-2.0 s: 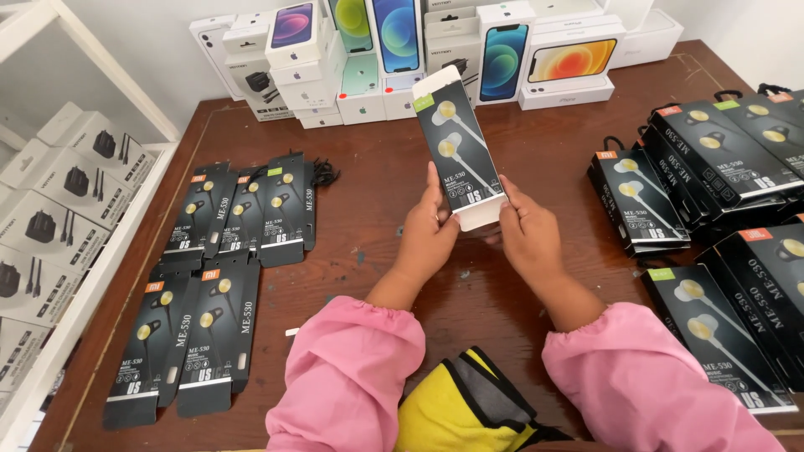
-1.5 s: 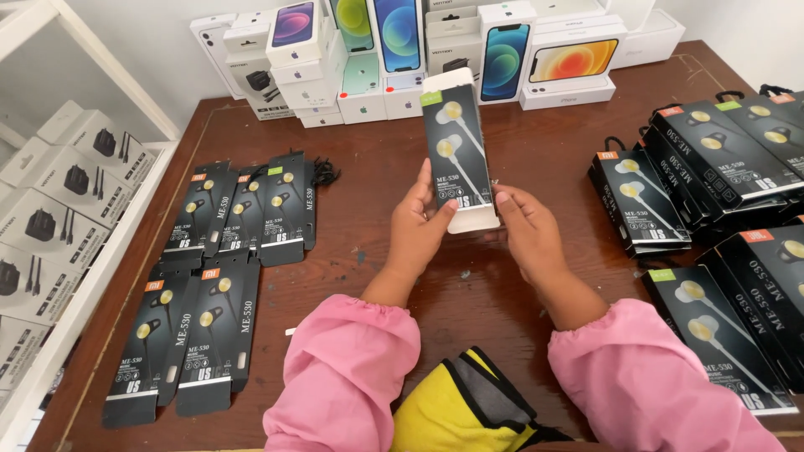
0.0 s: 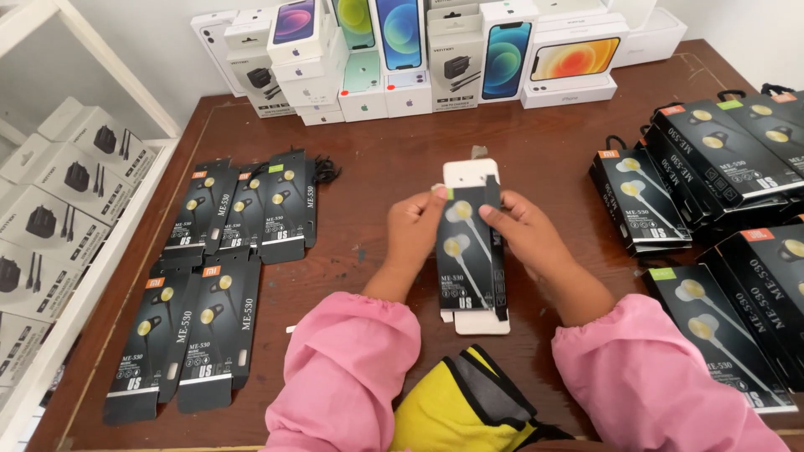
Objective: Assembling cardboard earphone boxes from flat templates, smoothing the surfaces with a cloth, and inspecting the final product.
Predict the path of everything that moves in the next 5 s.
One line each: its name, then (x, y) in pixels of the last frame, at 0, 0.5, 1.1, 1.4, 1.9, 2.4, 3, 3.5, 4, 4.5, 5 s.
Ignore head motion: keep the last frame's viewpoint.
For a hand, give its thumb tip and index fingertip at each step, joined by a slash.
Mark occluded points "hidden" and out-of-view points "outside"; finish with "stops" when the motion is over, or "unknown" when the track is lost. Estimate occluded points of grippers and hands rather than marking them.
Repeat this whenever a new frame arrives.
flattened black earphone box with green label: (472, 249) (479, 250) (462, 207) (449, 199) (465, 224) (464, 224) (468, 234) (471, 250) (475, 262) (475, 267) (491, 264)
yellow and grey cloth: (460, 404) (460, 404) (460, 404) (460, 404) (460, 404) (460, 404) (444, 424) (512, 275) (468, 211) (472, 242) (527, 350)
left hand: (441, 192)/(446, 209) (433, 189)/(433, 222) (449, 196)/(439, 226) (430, 195)/(432, 208) (459, 227)/(440, 197) (457, 231)/(449, 203) (494, 281)/(499, 255) (485, 329)/(500, 322) (477, 327)/(504, 331) (475, 327)/(503, 328) (482, 333)/(500, 330)
right hand: (478, 206)/(476, 210) (481, 203)/(472, 204) (481, 214)/(475, 211) (481, 222)/(480, 226) (488, 241)/(488, 216) (472, 271)/(479, 243) (450, 437)/(432, 410) (527, 288)/(520, 264) (478, 222)/(461, 205) (486, 257)/(465, 238) (531, 361)/(536, 345)

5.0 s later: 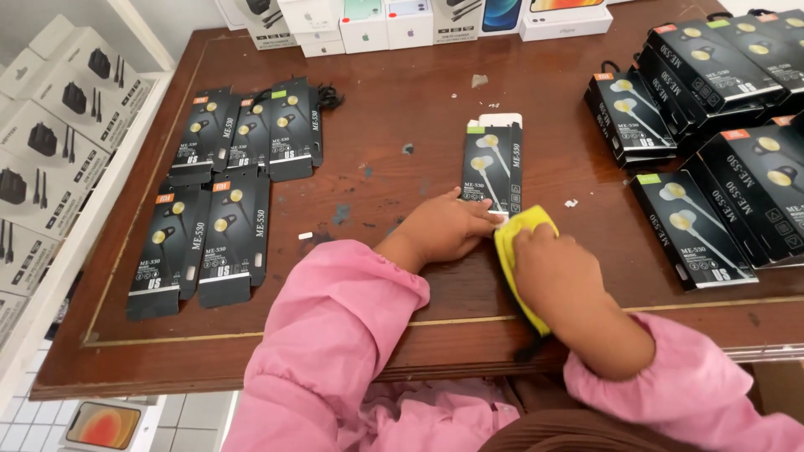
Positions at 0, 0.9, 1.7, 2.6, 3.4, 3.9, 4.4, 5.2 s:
flattened black earphone box with green label: (492, 169) (449, 139) (441, 189) (447, 194) (451, 195) (457, 191) (456, 195) (467, 101)
yellow and grey cloth: (523, 257) (502, 284) (508, 283) (466, 202) (460, 192) (563, 248) (593, 223) (593, 223)
left hand: (483, 235)/(499, 233) (447, 157)/(441, 111) (440, 255)/(432, 220) (439, 263)/(454, 238) (446, 255)/(450, 239) (445, 250)/(448, 235) (443, 225)/(416, 182) (448, 164)/(439, 129)
right hand: (528, 258)/(532, 246) (517, 289)/(526, 275) (498, 300)/(520, 255) (457, 188)/(455, 178) (454, 192)/(443, 173) (558, 247)/(558, 221) (468, 242)/(479, 200) (485, 159)/(494, 120)

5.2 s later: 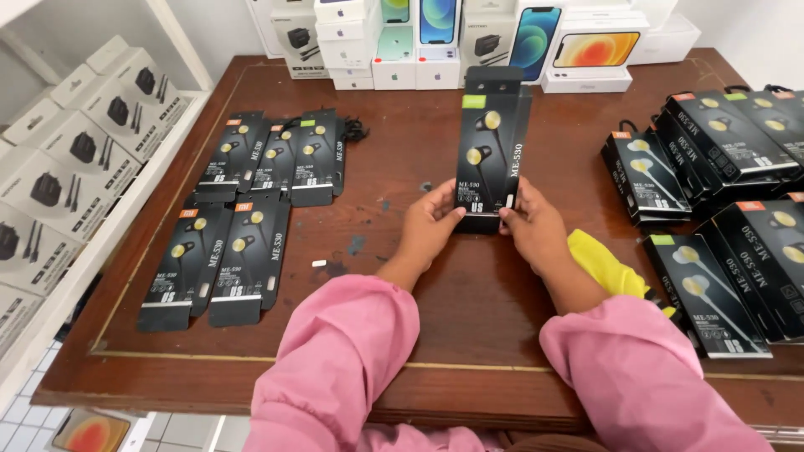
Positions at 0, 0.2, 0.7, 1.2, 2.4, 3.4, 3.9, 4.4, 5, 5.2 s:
flattened black earphone box with green label: (491, 151) (494, 152) (494, 153) (488, 154) (473, 140) (303, 233) (308, 233) (304, 230) (296, 241) (296, 241)
yellow and grey cloth: (608, 270) (608, 270) (608, 270) (608, 270) (608, 270) (608, 270) (608, 270) (608, 270) (579, 298) (580, 312)
left hand: (468, 209)/(462, 175) (465, 211)/(462, 179) (463, 211)/(464, 185) (457, 211)/(459, 181) (418, 220)/(408, 176) (267, 273)/(249, 256) (270, 274)/(256, 255) (262, 263)/(255, 240) (508, 307)/(528, 296) (567, 302)/(589, 293)
right hand: (503, 207)/(515, 171) (503, 208)/(516, 171) (505, 211)/(515, 174) (502, 215)/(506, 179) (468, 223)/(500, 168) (293, 279)/(307, 227) (290, 278)/(303, 224) (292, 273)/(297, 214) (557, 279)/(554, 260) (536, 297)/(544, 289)

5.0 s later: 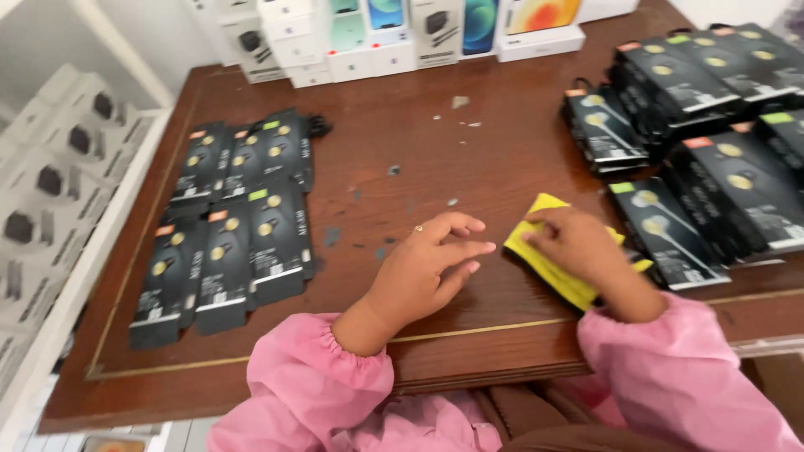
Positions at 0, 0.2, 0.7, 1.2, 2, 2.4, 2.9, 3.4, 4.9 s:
yellow and grey cloth: (559, 254) (562, 265) (536, 272) (576, 316) stops
black earphone box with green label and cord loop: (666, 234) (666, 234) (666, 234) (666, 234) (648, 214) (655, 218) (664, 207) (640, 178) (546, 176)
left hand: (476, 263)/(492, 249) (529, 250)/(548, 238) (603, 185)/(616, 169) (675, 150)/(680, 116) (655, 202)/(618, 170) (659, 197)/(609, 166) (655, 198)/(622, 156) (632, 167)/(605, 124) (535, 204)/(528, 159)
right hand: (528, 235)/(524, 218) (509, 254)/(517, 246) (497, 307)/(501, 299) (756, 167)/(775, 137) (669, 193)/(659, 178) (694, 181)/(682, 169) (704, 181)/(711, 155) (677, 196)/(702, 161) (571, 206)/(595, 156)

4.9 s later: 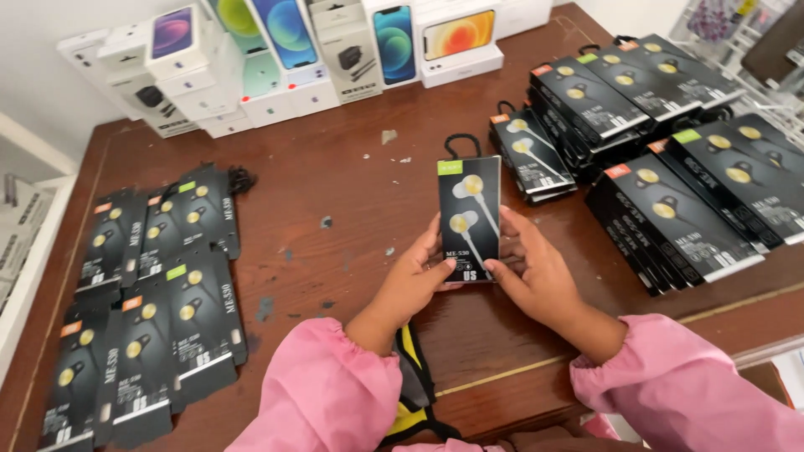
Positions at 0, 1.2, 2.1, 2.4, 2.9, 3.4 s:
black earphone box with green label and cord loop: (470, 218) (353, 177) (349, 176) (351, 170) stops
left hand: (454, 262)/(443, 212) (354, 244)/(314, 188) (346, 231)/(306, 195) (341, 208)/(300, 174) (350, 226)/(318, 178) (347, 220)/(318, 167)
right hand: (490, 261)/(506, 207) (384, 211)/(389, 164) (383, 208)/(382, 163) (385, 205)/(385, 159) stops

